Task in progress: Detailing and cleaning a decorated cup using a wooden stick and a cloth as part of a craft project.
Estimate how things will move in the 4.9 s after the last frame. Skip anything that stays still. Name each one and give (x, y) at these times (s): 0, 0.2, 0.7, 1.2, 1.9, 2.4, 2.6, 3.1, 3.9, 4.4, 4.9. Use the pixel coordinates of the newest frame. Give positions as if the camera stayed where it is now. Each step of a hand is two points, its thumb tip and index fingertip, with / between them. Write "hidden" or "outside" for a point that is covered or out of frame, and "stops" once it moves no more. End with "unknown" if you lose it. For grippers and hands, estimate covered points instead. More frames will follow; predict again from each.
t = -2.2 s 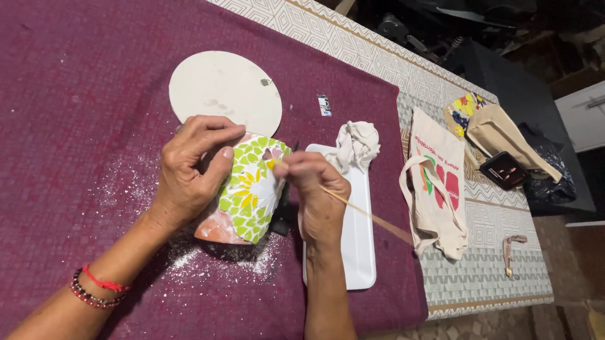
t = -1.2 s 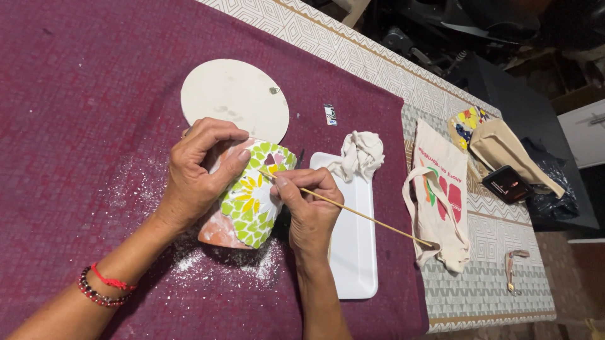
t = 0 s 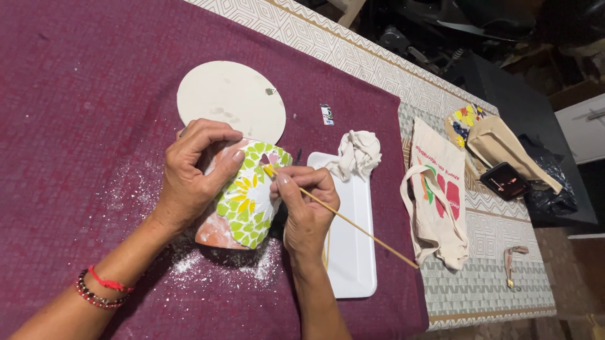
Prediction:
long wooden stick: (340, 216) (336, 218) (330, 238) (326, 246) (335, 227) (334, 226) (331, 223) (329, 219) (346, 216) (339, 219) (335, 236)
left hand: (244, 152)/(239, 138) (243, 152)/(238, 139) (243, 152)/(238, 138) (244, 151)/(238, 138) (242, 151)/(239, 138) (243, 151)/(241, 139) (243, 151)/(239, 139) (234, 144)/(239, 137) (239, 150)/(237, 138) (246, 150)/(238, 138) (245, 151)/(238, 137)
right hand: (282, 173)/(294, 185) (277, 175)/(289, 186) (274, 176)/(282, 187) (272, 176)/(278, 186) (277, 174)/(285, 185) (270, 171)/(281, 182) (266, 171)/(277, 182) (266, 170)/(277, 181) (292, 163)/(302, 178) (286, 165)/(297, 181) (279, 167)/(290, 181)

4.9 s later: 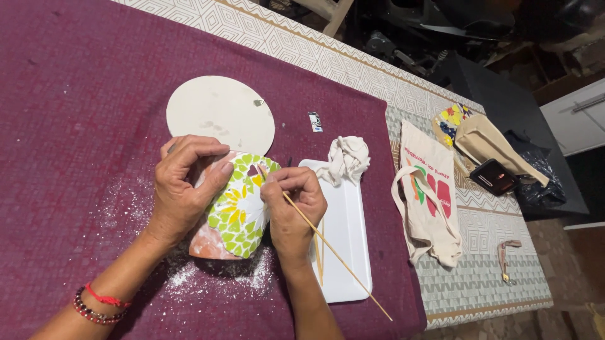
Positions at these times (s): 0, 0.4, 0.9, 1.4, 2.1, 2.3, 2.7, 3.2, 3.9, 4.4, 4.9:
flower mosaic terracotta cup: (233, 205) (232, 206) (228, 197) stops
long wooden stick: (324, 240) (320, 122) (294, 79) (307, 82) (303, 78) (309, 82) (312, 80) (315, 79) (310, 77) (306, 73) (305, 75)
right hand: (267, 177)/(279, 189) (269, 142)/(297, 123) (255, 125)/(264, 117) (256, 127)/(268, 124) (253, 127)/(264, 124) (257, 127)/(267, 123) (253, 126)/(265, 123) (254, 127)/(265, 125) (256, 126)/(266, 123) (251, 128)/(261, 124) (252, 129)/(261, 124)

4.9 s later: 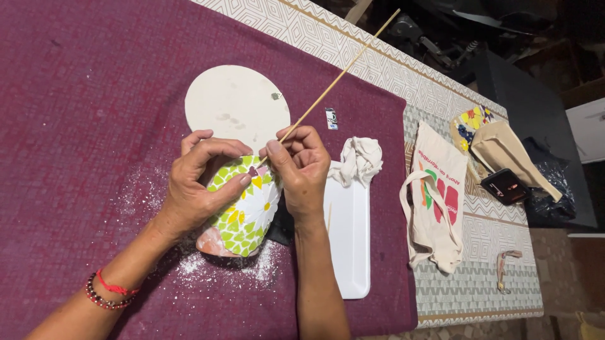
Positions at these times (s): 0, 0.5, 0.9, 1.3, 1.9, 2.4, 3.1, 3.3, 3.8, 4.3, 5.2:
long wooden stick: (328, 90) (334, 89) (338, 94) (339, 107) (339, 109) (337, 109) (339, 109) (338, 110) (338, 109) (334, 119) (338, 120)
left hand: (253, 178)/(238, 158) (254, 178)/(239, 159) (253, 177)/(239, 157) (253, 179)/(239, 157) (253, 179)/(237, 158) (253, 178)/(236, 158) (253, 179)/(237, 159) (253, 179)/(236, 158) (252, 179)/(236, 159) (249, 181)/(223, 144) (251, 182)/(225, 143)
right hand: (269, 141)/(279, 135) (272, 139)/(282, 132) (272, 137)/(283, 133) (278, 134)/(291, 131) (279, 135)/(293, 131) (276, 137)/(288, 132) (276, 138)/(290, 134) (275, 137)/(289, 133) (271, 142)/(282, 137) stops

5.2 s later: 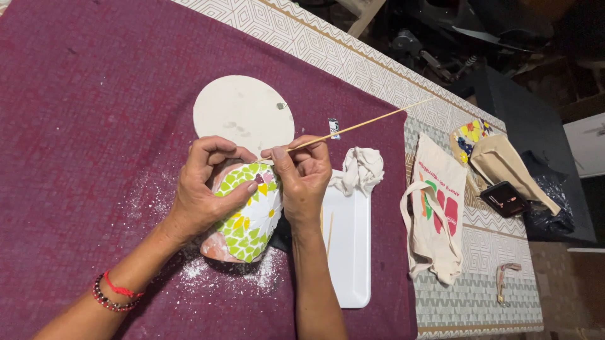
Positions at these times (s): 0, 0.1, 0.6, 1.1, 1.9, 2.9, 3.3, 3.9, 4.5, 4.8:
flower mosaic terracotta cup: (241, 211) (241, 211) (241, 211) (242, 211) (243, 210) (223, 212) stops
long wooden stick: (344, 130) (343, 131) (341, 131) (337, 129) (340, 121) (308, 215) (310, 214) (318, 217) stops
left hand: (258, 188)/(235, 150) (258, 188)/(234, 150) (255, 188)/(231, 150) (255, 189)/(232, 149) (257, 189)/(232, 149) (223, 155)/(228, 162) (215, 152)/(230, 160) (227, 157)/(227, 160) stops
right hand: (274, 148)/(290, 145) (279, 147)/(294, 143) (274, 154)/(289, 152) (273, 157)/(286, 153) (272, 157)/(284, 151) (249, 180)/(263, 188) (252, 180)/(269, 189) (257, 187)/(277, 198) stops

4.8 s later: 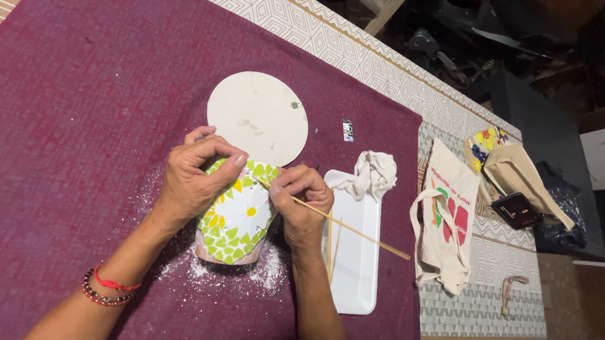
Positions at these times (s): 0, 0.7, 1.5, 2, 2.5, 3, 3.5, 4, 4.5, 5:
long wooden stick: (332, 218) (337, 221) (338, 221) (328, 227) (328, 220) (328, 226) (328, 225) (332, 227) stops
right hand: (271, 187)/(289, 198) (272, 192)/(294, 202) (274, 191)/(295, 203) (281, 189)/(296, 201) (282, 188)/(296, 199) (279, 189)/(295, 202) (279, 186)/(293, 198) (279, 189)/(296, 201) (285, 191)/(300, 203) (287, 191)/(301, 201)

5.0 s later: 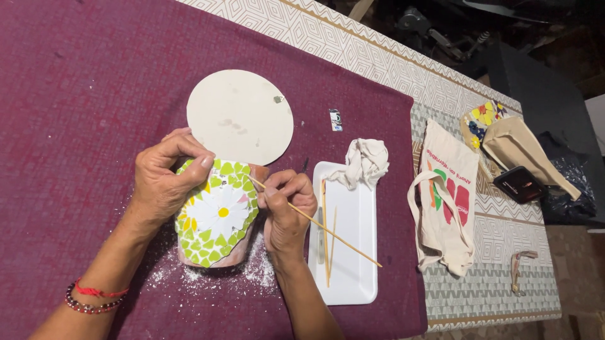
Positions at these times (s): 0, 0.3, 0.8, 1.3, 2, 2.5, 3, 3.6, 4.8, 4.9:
long wooden stick: (315, 222) (315, 221) (308, 217) (312, 212) (303, 238) (303, 234) (301, 231) (306, 231) (311, 211) (306, 208)
left hand: (214, 158)/(207, 161) (213, 157)/(206, 162) (205, 156)/(200, 161) (222, 173)/(217, 158) (220, 172)/(213, 157) (218, 164)/(214, 157) (214, 160)/(214, 159) (217, 162)/(216, 160) (220, 176)/(211, 158) (217, 172)/(211, 156)
right hand: (267, 187)/(283, 196) (269, 187)/(286, 198) (256, 194)/(275, 200) (241, 199)/(264, 202) (237, 200)/(258, 211) (235, 199)/(254, 210) (234, 198)/(253, 207) (236, 197)/(258, 208) (255, 188)/(275, 195) (251, 188)/(271, 194)

